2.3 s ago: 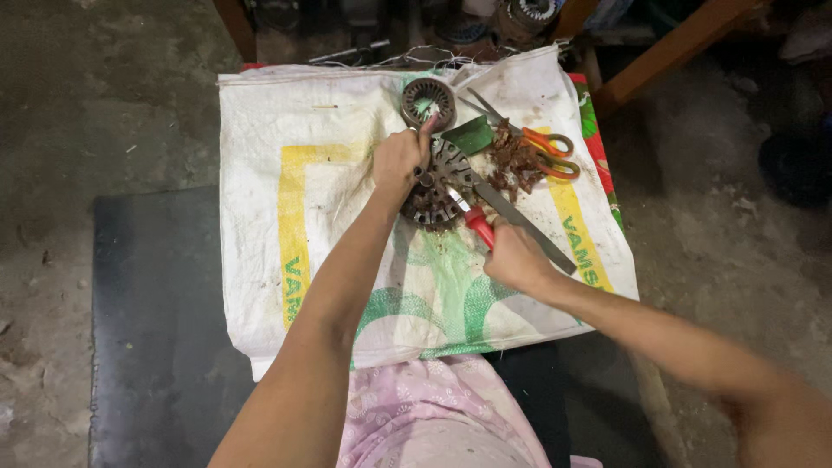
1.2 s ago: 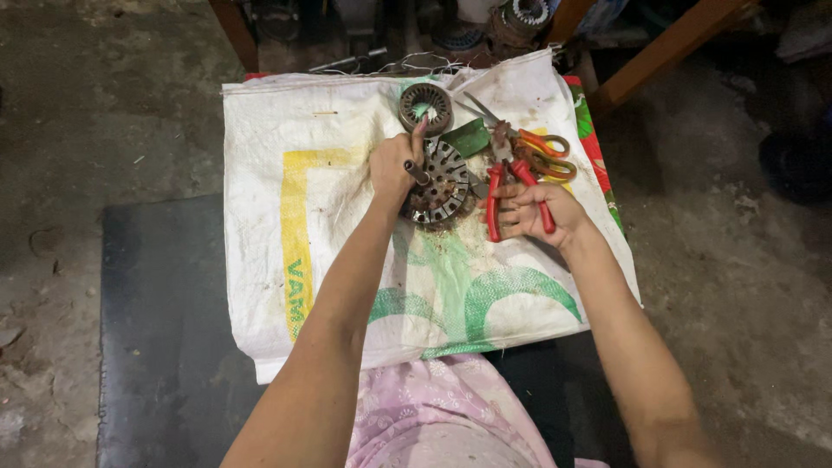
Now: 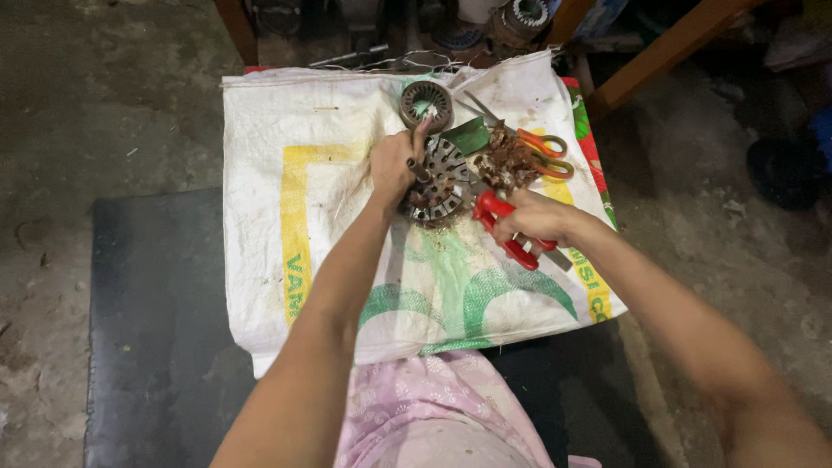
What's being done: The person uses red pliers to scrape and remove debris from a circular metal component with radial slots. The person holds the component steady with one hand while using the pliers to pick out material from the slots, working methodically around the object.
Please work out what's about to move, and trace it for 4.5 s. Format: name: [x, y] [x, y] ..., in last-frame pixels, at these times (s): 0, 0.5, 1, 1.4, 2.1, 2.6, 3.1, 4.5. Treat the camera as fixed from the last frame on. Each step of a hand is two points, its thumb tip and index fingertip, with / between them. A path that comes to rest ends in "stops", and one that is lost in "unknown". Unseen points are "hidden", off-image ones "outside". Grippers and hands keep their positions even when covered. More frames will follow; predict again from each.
red-handled pliers: [494, 211] [503, 208] [509, 201] [510, 206] [510, 208] [505, 206] [495, 216] [491, 191]
slotted metal disc with shaft: [434, 182] [439, 188] [460, 184] [451, 142] [453, 175] [435, 189] [430, 184] [431, 182]
left hand: [427, 120]/[412, 149] [454, 149]/[435, 133] [497, 178]/[472, 151] [482, 130]/[445, 122] [476, 144]/[452, 142] [441, 143]/[419, 155] [427, 137]/[408, 148] [420, 137]/[408, 150]
right hand: [506, 239]/[506, 234] [505, 232]/[499, 233] [511, 230]/[506, 228] [512, 232]/[507, 229] [512, 233]/[509, 231] [515, 238]/[506, 232] [512, 252]/[494, 239] [508, 205]/[501, 207]

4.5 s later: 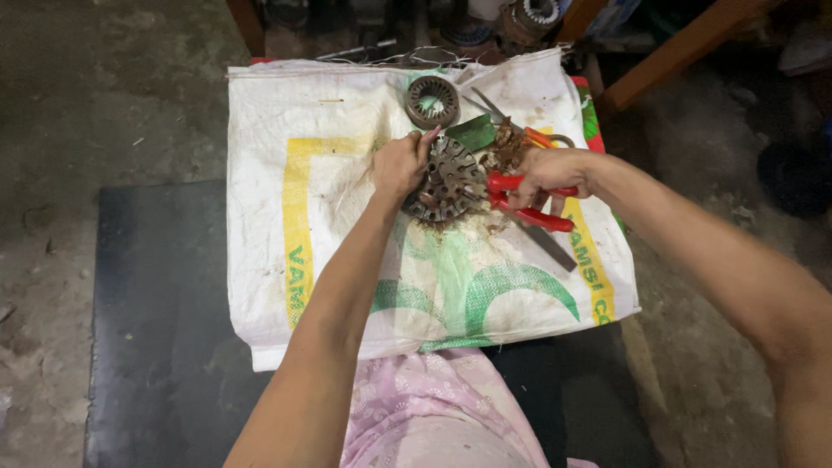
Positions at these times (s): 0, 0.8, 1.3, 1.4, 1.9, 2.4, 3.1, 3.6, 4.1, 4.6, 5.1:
red-handled pliers: [503, 191] [496, 217] [499, 212] [502, 211] [502, 197] [497, 210] [494, 210] [506, 203] [502, 199] [496, 207] [493, 206]
right hand: [520, 205]/[512, 207] [515, 246]/[511, 240] [515, 247]/[497, 240] [512, 243]/[503, 226] [526, 227]/[514, 226] [524, 240]/[524, 234] [520, 249]/[516, 227] [533, 228]/[514, 226] [515, 215]/[508, 218] [518, 237]/[514, 223] [512, 233]/[514, 222]

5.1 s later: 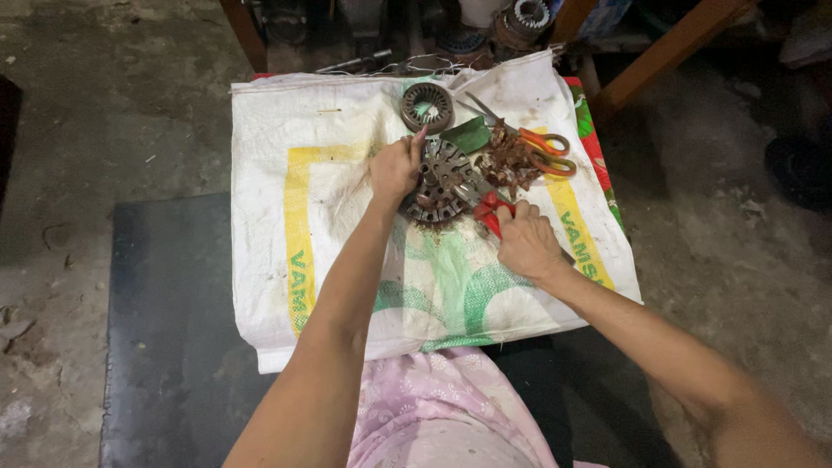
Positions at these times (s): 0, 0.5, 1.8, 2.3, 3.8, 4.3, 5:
red-handled pliers: [489, 207] [495, 176] [495, 192] [492, 202] [495, 190] [492, 220] [485, 218]
right hand: [509, 233]/[510, 222] [528, 181]/[526, 171] [519, 207]/[518, 190] [521, 223]/[515, 204] [527, 208]/[526, 191] [528, 244]/[498, 246] [507, 228]/[488, 232]

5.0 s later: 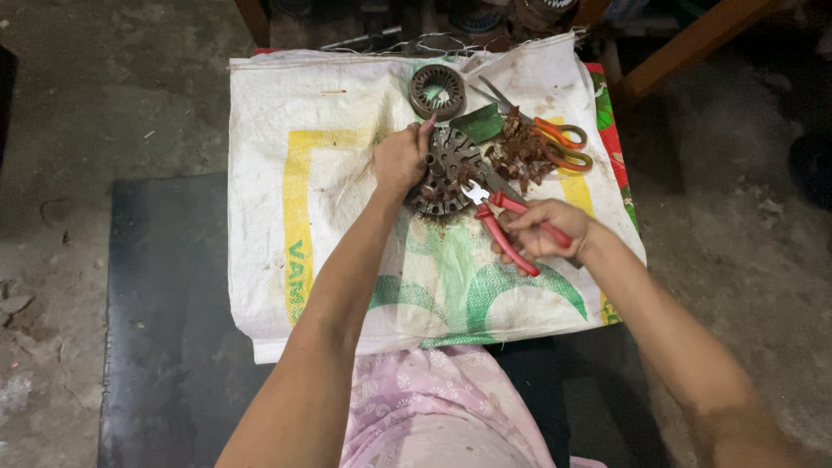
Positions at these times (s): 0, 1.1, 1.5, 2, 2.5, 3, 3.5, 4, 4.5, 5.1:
left hand: [429, 124]/[420, 143] [431, 117]/[419, 141] [431, 118]/[421, 139] [430, 119]/[420, 136] [430, 119]/[420, 137] [430, 124]/[418, 141] [429, 125]/[419, 138] [429, 121]/[416, 152] [452, 121]/[447, 114] [467, 125]/[430, 143]
right hand: [517, 222]/[497, 226] [515, 255]/[516, 247] [515, 254]/[514, 239] [512, 227]/[488, 234] [521, 253]/[501, 242] [513, 239]/[482, 228] [499, 236]/[470, 220] [481, 242]/[469, 224] [493, 233]/[473, 241] [491, 247]/[494, 246]

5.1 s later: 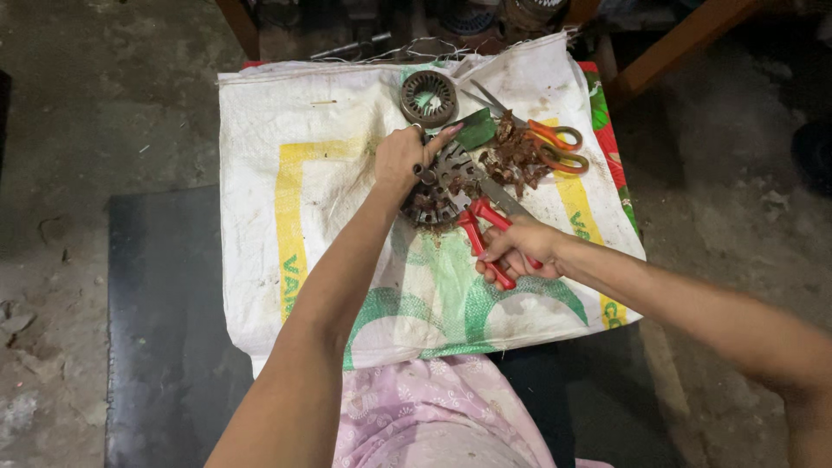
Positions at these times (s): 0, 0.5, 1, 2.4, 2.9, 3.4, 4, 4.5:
right hand: [485, 254]/[488, 252] [482, 255]/[481, 254] [495, 243]/[469, 235] [493, 245]/[460, 227] [481, 256]/[479, 245] [491, 248]/[470, 231] [500, 267]/[477, 244] [491, 252]/[481, 242]

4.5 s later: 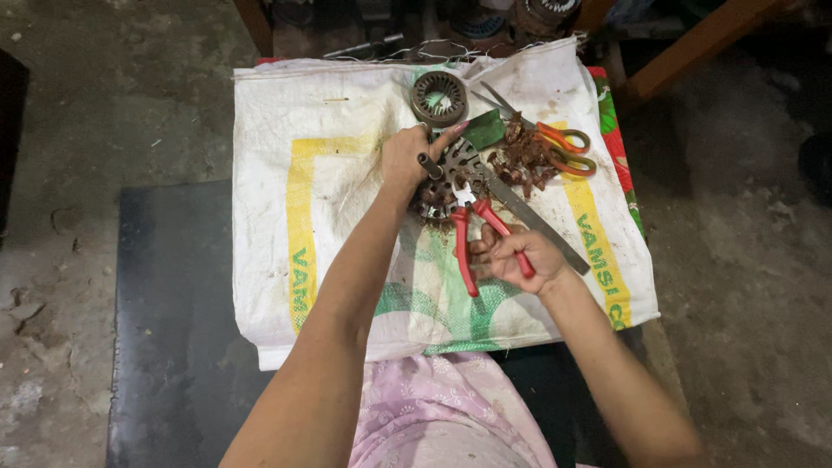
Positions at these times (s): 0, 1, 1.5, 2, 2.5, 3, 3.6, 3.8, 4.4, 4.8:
red-handled pliers: [474, 217] [486, 197] [528, 208] [511, 203] [507, 194] stops
right hand: [499, 250]/[489, 239] [519, 208]/[504, 208] [544, 257]/[521, 233] [539, 241]/[527, 208] [527, 224]/[531, 204] [528, 220]/[533, 209] [532, 218]/[530, 196] [537, 217]/[536, 190] [547, 216]/[536, 187] [549, 204]/[525, 181]

